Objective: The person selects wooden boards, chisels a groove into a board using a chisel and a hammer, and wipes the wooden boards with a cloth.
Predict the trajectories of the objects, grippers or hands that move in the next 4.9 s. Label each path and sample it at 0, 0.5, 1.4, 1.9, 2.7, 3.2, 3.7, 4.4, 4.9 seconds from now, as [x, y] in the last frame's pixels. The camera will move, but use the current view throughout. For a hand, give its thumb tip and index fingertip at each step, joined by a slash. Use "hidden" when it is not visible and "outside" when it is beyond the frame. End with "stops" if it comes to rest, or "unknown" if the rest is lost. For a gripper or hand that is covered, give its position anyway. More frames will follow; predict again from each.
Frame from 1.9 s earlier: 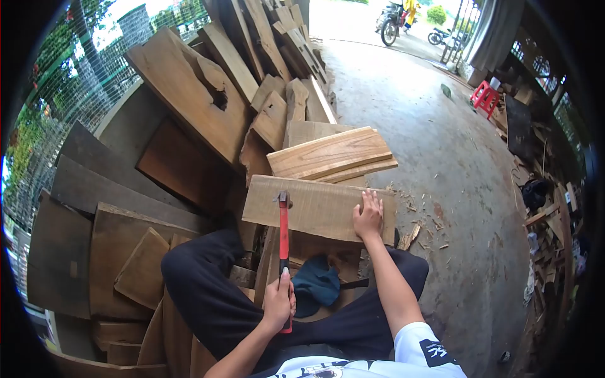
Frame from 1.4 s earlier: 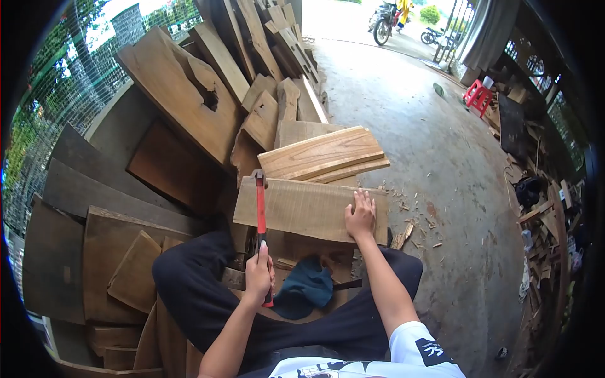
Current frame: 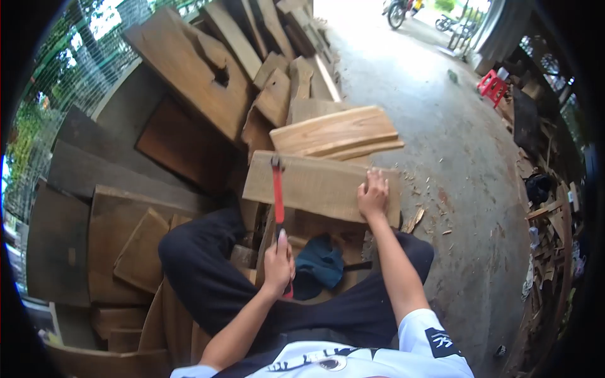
red and black claw hammer: [280, 219] [276, 221] [301, 256] stops
gray-tan rough-sawn board: [322, 187] [322, 187] [331, 189] [323, 189] [321, 188] [318, 194] [222, 179] [218, 189] [232, 199]
left hand: [281, 235]/[288, 257] [276, 235]/[283, 255] [282, 265]/[264, 257] [288, 258]/[282, 243] [261, 175]/[248, 164] [250, 168]/[244, 182] [101, 158]/[116, 151] [181, 153]/[171, 168] [206, 170]/[197, 182]
right hand: [363, 185]/[370, 172] [363, 184]/[369, 170] [399, 190]/[402, 184] [388, 192]/[401, 184] [389, 190]/[402, 186] [392, 189]/[400, 186] [320, 172]/[316, 167] [383, 173]/[381, 165] [375, 174]/[373, 168]

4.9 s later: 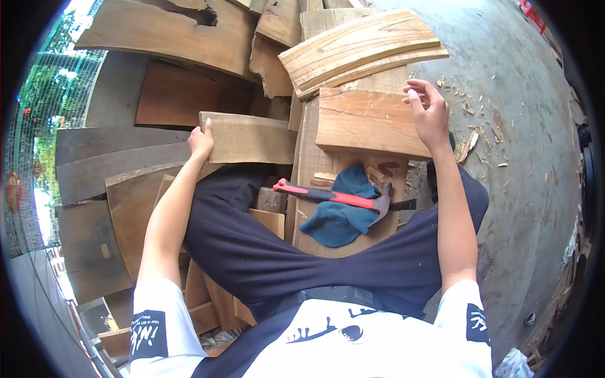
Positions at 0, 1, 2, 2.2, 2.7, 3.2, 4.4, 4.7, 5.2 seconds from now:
reddish-brown wooden block: [372, 122] [387, 122] [378, 120] [377, 121] [375, 119] [376, 116] [386, 118] [385, 117] [359, 137]
pale board with oval grain: [357, 47] [357, 47] [357, 47] [357, 47] [354, 45] [355, 41] [360, 45] [357, 43] [342, 55]
left hand: [209, 118]/[205, 133] [203, 121]/[195, 130] [201, 127]/[195, 137] [201, 124]/[194, 137] [291, 61]/[276, 71] [309, 66]/[280, 67] [304, 76]/[298, 73] [305, 79]/[299, 77] [287, 91]/[284, 89]
right hand: [412, 91]/[409, 83] [430, 117]/[448, 118] [428, 111]/[446, 117] [427, 110]/[445, 116] [428, 108]/[444, 115] [428, 107]/[440, 116] [429, 112]/[440, 125] [428, 113]/[441, 124] [413, 121]/[428, 127]

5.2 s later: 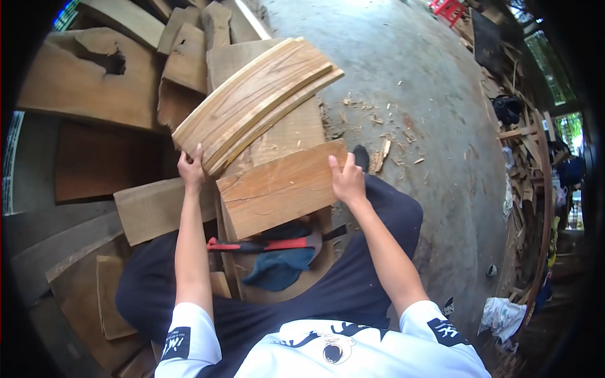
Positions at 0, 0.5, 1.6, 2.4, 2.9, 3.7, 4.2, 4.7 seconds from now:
red and black claw hammer: [267, 245] [267, 245] [267, 245] [267, 245] [269, 245] [263, 278] [273, 296] [264, 292]
pale board with oval grain: [251, 96] [243, 86] [263, 136] [267, 168] stops
teal cloth: [281, 260] [281, 260] [281, 260] [281, 260] [292, 262] [290, 257] [299, 277] [293, 276]
thin wood strip: [252, 231] [252, 231] [252, 231] [252, 231] [252, 231] [252, 231] [268, 240] [274, 221]
left hand: [199, 145]/[195, 142] [175, 108]/[176, 110] [122, 193]/[137, 176] [196, 225]/[192, 229] [283, 260]/[284, 239] [285, 276]/[279, 268] [286, 304]/[284, 293] [285, 298]/[281, 290]
right hand: [331, 158]/[345, 157] [337, 155]/[343, 159] [414, 134]/[392, 123] [375, 189]/[358, 191] [319, 221]/[316, 215] [301, 212]/[301, 206] [296, 240]/[287, 231] [295, 231]/[295, 226]

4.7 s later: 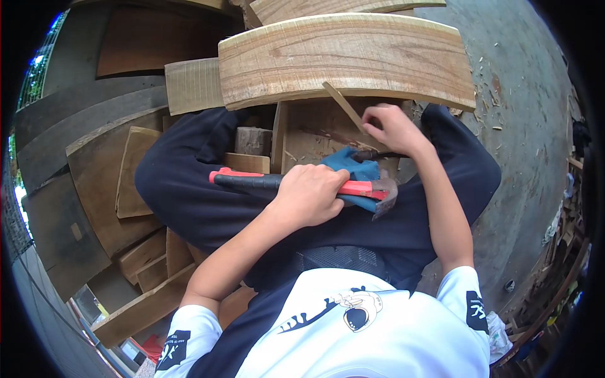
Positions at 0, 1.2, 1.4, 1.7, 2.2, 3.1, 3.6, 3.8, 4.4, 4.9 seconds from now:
red and black claw hammer: [310, 184] [314, 141] [303, 144] [301, 140] [302, 146] [298, 157] [260, 99] [233, 96] hidden hidden
teal cloth: [353, 173] [343, 141] [332, 126] [328, 147] [322, 157] [324, 143] stops
wood-handled chisel: [378, 155] [378, 155] [378, 155] [388, 155] [408, 166] [402, 9] [417, 11] [419, 15] outside outside
thin wood strip: [346, 107] [353, 52] stops
left hand: [334, 197]/[333, 186] [344, 149]/[335, 134] [327, 149]/[324, 133] [324, 146]/[321, 132] [327, 150]/[321, 136] [326, 159]/[315, 149] [281, 96]/[272, 98] [254, 100]/[248, 91] unknown
right hand: [368, 125]/[369, 120] [366, 154]/[368, 150] [400, 146]/[400, 140] [350, 149]/[345, 138] [401, 169]/[401, 156] outside/[417, 8] outside outside outside outside

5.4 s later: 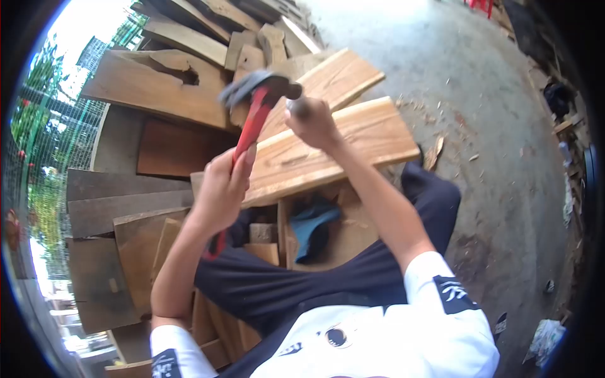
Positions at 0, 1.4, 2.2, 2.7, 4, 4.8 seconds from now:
red and black claw hammer: [244, 151] [320, 233] [320, 233] [320, 233] [245, 216] [200, 189]
wood-handled chisel: [304, 113] [382, 137] [297, 126] [304, 128] [295, 122] [284, 128]
left hand: [251, 147]/[245, 174] [323, 208]/[317, 205] [296, 178]/[289, 161] [316, 205]/[309, 196] [240, 231]/[227, 227] [181, 204]/[219, 228]
right hand: [288, 116]/[295, 116] [404, 110]/[406, 121] [285, 111]/[297, 117] [298, 108]/[310, 116] [274, 119]/[280, 120] [264, 125]/[273, 124]

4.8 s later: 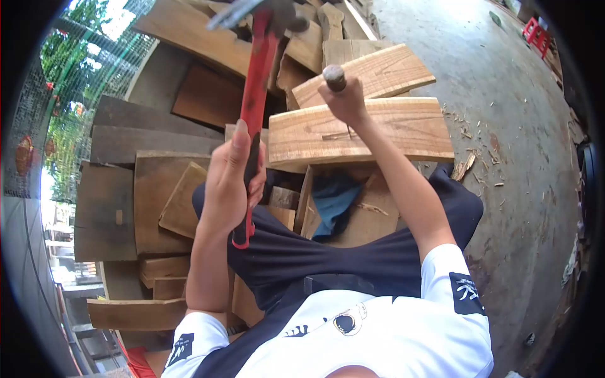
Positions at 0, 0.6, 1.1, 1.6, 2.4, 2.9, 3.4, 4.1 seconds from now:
red and black claw hammer: [251, 123] [253, 126] [270, 123] [263, 115] [332, 211] [337, 211] stops
wood-handled chisel: [339, 94] [339, 93] [342, 93] [338, 96] [439, 119] [415, 116] [415, 121] [408, 120]
left hand: [235, 126]/[262, 164] [239, 125]/[261, 158] [263, 117]/[275, 153] [253, 110]/[272, 146] [344, 216]/[326, 209] [342, 205]/[337, 199] [337, 150]/[335, 134] [332, 142]/[332, 140]
right hand: [320, 87]/[328, 89] [319, 86]/[328, 89] [323, 84]/[329, 87] [319, 91]/[327, 91] [465, 96]/[466, 110] [439, 90]/[438, 101] [425, 94]/[432, 102] [418, 94]/[422, 103]

